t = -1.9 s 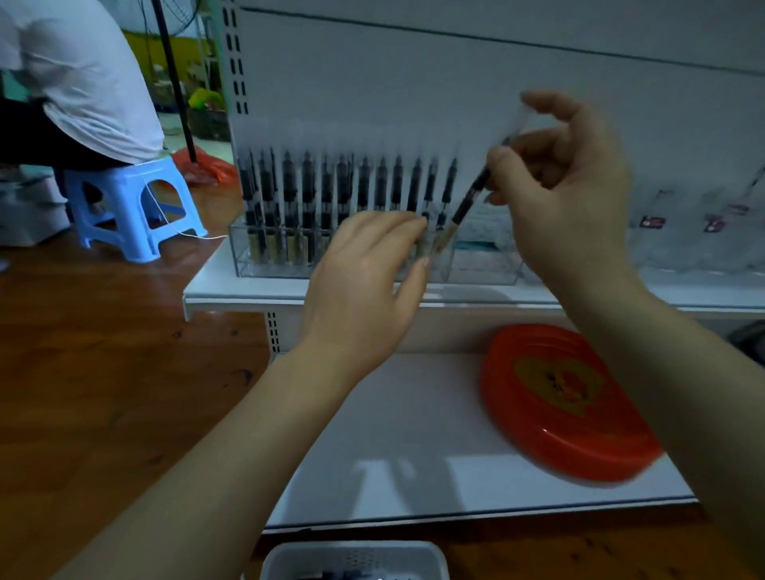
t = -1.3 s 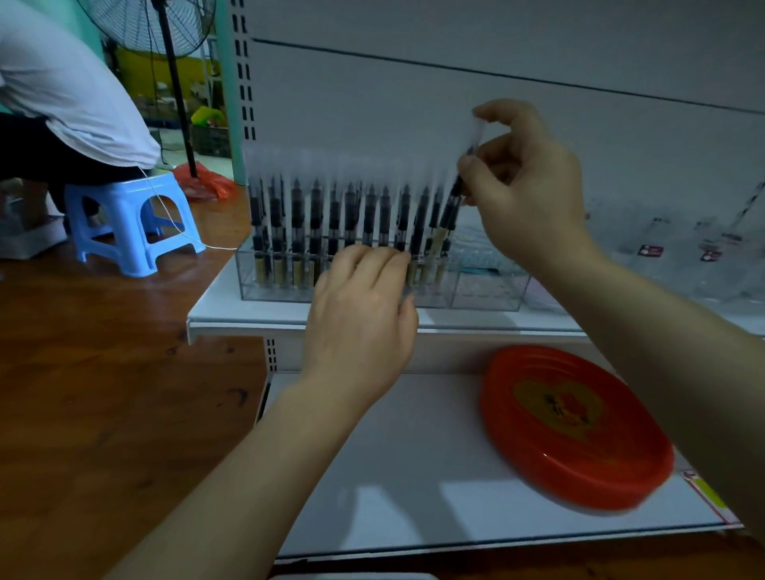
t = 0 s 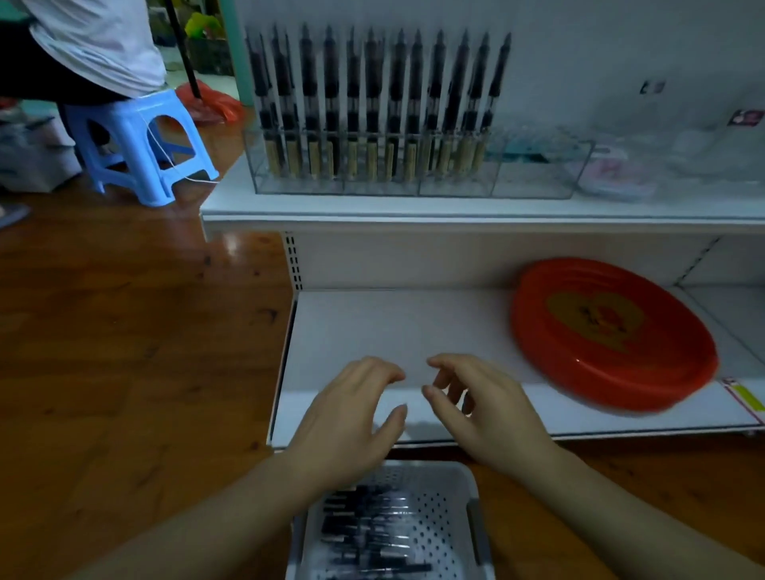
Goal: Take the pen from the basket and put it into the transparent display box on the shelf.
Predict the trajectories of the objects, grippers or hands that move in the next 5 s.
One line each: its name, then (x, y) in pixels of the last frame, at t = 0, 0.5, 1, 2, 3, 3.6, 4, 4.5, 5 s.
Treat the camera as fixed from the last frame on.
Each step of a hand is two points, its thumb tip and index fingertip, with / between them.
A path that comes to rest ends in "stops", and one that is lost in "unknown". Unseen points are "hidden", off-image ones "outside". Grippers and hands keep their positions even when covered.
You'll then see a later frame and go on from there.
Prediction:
black pen with clear cap: hidden hidden hidden (440, 390) (507, 230) (545, 30) (505, 78) (497, 100) (497, 100)
left hand: (409, 403)/(407, 373) (382, 525)/(383, 509) (368, 545)/(369, 542) (434, 382)/(439, 390) (496, 231)/(507, 216) (450, 171)/(442, 127) (445, 164)/(443, 127) (452, 153)/(450, 112) (422, 300)/(420, 279)
right hand: (426, 387)/(424, 359) (401, 532)/(400, 503) (421, 564)/(413, 556) (435, 439)/(448, 440) (533, 181)/(545, 136) outside (526, 4)/outside (524, 37)/outside (446, 299)/(448, 264)

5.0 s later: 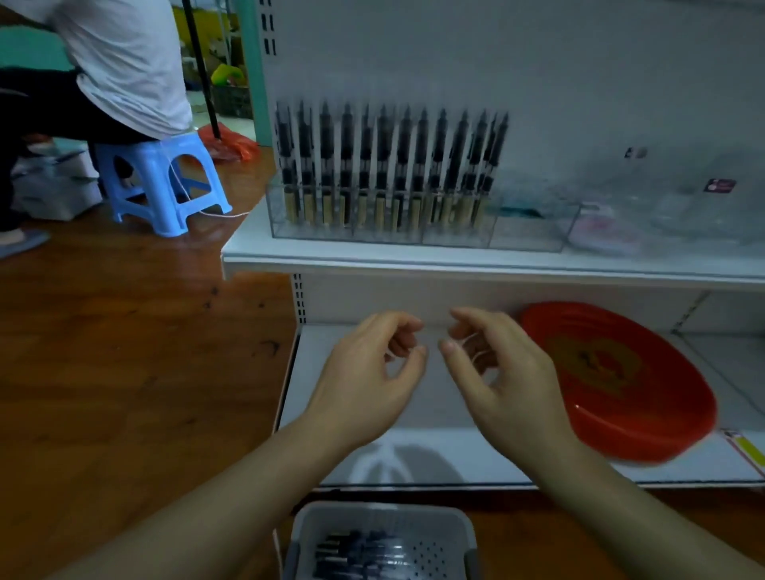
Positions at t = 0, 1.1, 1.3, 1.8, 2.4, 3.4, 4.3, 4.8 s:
black pen with clear cap: hidden hidden hidden (405, 491) (456, 373) (477, 112) (456, 168) (456, 168)
left hand: (422, 342)/(420, 322) outside outside (383, 485)/(386, 487) (434, 419)/(432, 419) (416, 223)/(411, 184) (417, 239)/(412, 228) (391, 424)/(389, 403)
right hand: (445, 343)/(448, 310) outside outside (430, 507)/(419, 499) (465, 355)/(478, 327) (501, 66)/(530, 1) (451, 212)/(470, 142) (403, 456)/(398, 418)

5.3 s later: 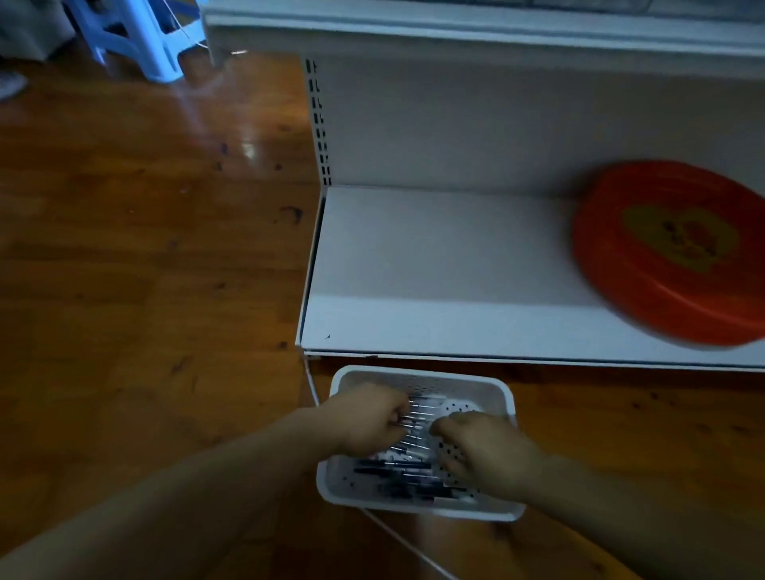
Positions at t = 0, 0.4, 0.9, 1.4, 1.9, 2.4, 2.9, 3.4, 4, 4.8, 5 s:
black pen with clear cap: hidden hidden (412, 462) (435, 382) (498, 285) (628, 100) outside outside outside hidden hidden
left hand: (403, 425)/(397, 422) (396, 454)/(392, 448) (389, 466)/(391, 460) (434, 383)/(439, 397) (502, 300)/(499, 310) (587, 140)/(593, 151) outside outside outside (444, 350)/(445, 335) (432, 408)/(432, 397)
right hand: (440, 449)/(430, 425) (439, 465)/(432, 461) (452, 460)/(442, 453) (469, 343)/(459, 335) (515, 240)/(521, 205) (662, 41)/outside unknown

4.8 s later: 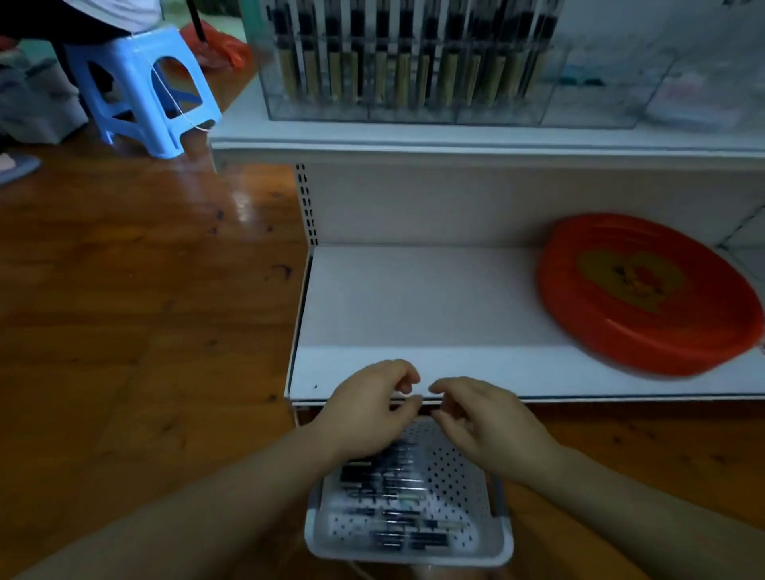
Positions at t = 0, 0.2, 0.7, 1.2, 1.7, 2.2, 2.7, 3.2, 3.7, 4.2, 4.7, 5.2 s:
black pen with clear cap: hidden hidden (411, 503) (424, 445) (453, 362) (463, 277) (570, 63) outside outside outside hidden hidden
left hand: (420, 392)/(421, 379) (415, 451)/(415, 441) (395, 504)/(405, 490) (415, 448)/(419, 448) (454, 342)/(457, 352) (469, 255)/(475, 276) (509, 90)/(518, 63) (467, 84)/(477, 26) (475, 54)/(486, 2) (482, 165)/(489, 139) (408, 405)/(412, 389) (397, 503)/(398, 500)
right hand: (432, 411)/(426, 388) (429, 466)/(422, 446) (448, 517)/(436, 508) (447, 460)/(444, 453) (452, 396)/(458, 406) (480, 236)/(489, 186) outside outside outside (514, 163)/(520, 116) (429, 446)/(417, 422) (439, 528)/(436, 520)

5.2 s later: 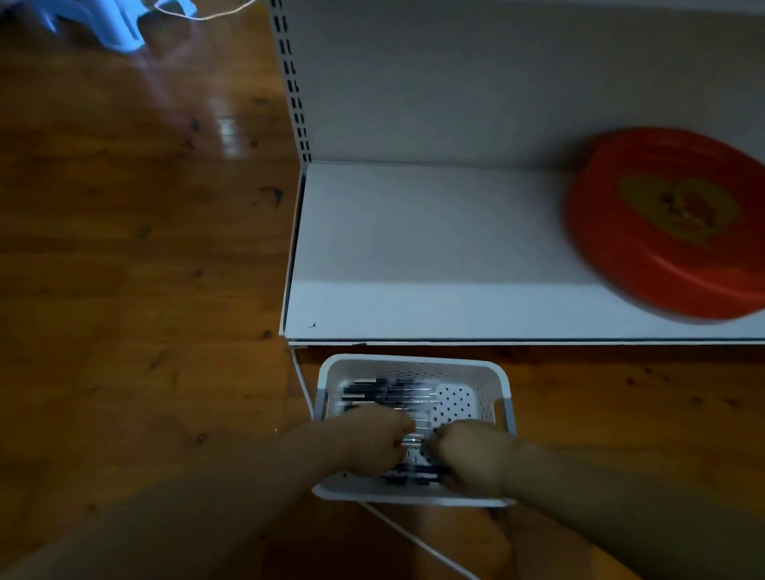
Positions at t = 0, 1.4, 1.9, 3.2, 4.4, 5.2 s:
black pen with clear cap: hidden (474, 270) (525, 187) outside outside hidden
left hand: (403, 444)/(403, 440) (481, 240)/(491, 253) (573, 139)/(552, 166) outside (472, 240)/(467, 219) (399, 450)/(403, 435)
right hand: (445, 466)/(441, 457) (486, 324)/(484, 324) (612, 119)/(613, 66) unknown

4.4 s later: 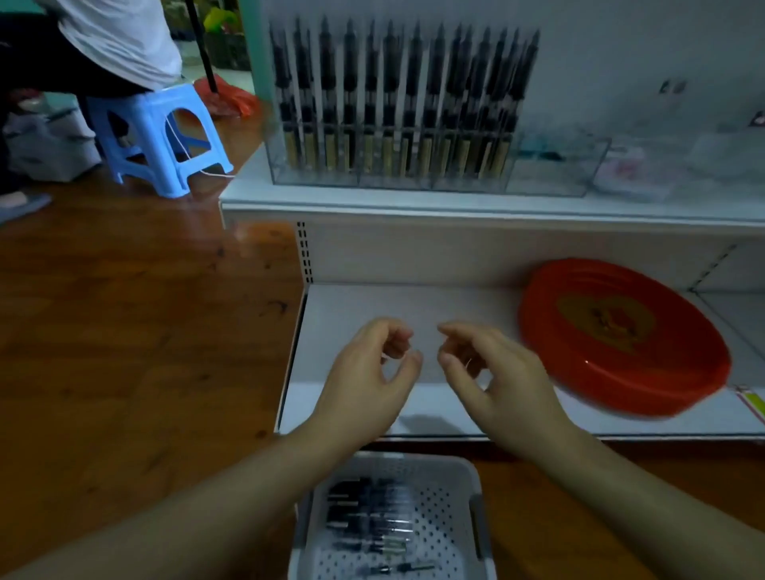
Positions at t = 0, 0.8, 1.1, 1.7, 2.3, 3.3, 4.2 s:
black pen with clear cap: hidden hidden (404, 545) (423, 430) (463, 345) (581, 23) (513, 74)
left hand: (420, 352)/(416, 336) (378, 552)/(384, 536) (373, 535)/(382, 539) (400, 417)/(406, 410) (475, 327)/(487, 325) (511, 145)/(500, 118) (506, 153)/(497, 140)
right hand: (443, 357)/(436, 328) (414, 555)/(409, 546) (413, 546)/(410, 539) (442, 462)/(453, 460) (484, 356)/(483, 365) outside outside

